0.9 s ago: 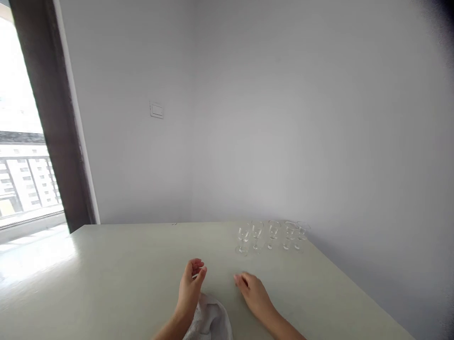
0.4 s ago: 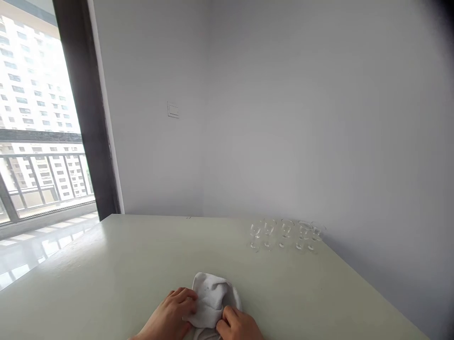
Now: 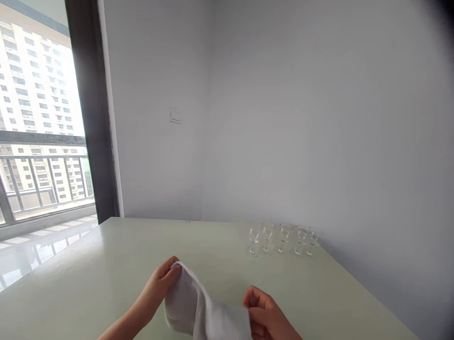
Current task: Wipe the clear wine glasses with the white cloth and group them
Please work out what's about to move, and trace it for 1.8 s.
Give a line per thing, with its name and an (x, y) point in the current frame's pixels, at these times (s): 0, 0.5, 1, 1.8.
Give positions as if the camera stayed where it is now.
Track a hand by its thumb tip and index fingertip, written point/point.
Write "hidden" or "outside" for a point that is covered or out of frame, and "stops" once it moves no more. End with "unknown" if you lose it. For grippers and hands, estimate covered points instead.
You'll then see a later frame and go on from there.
white cloth: (202, 310) (213, 309) (211, 309) (206, 310)
left hand: (182, 266)/(179, 281) (181, 313)/(187, 309) unknown
right hand: (250, 319)/(249, 312) (258, 307)/(247, 297) (248, 296)/(240, 301) (245, 289)/(239, 293)

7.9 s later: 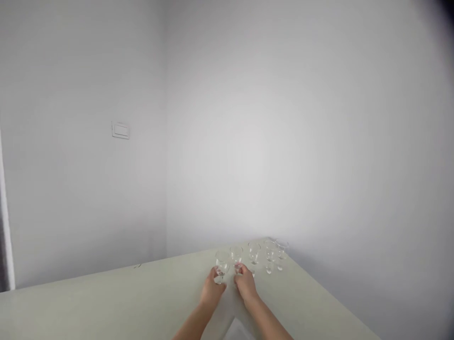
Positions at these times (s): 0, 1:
clear wine glass: (221, 269) (50, 316)
clear wine glass: (237, 263) (185, 304)
left hand: (224, 281)/(221, 270) (63, 314)/(60, 318)
right hand: (234, 274)/(232, 265) (172, 325)/(171, 323)

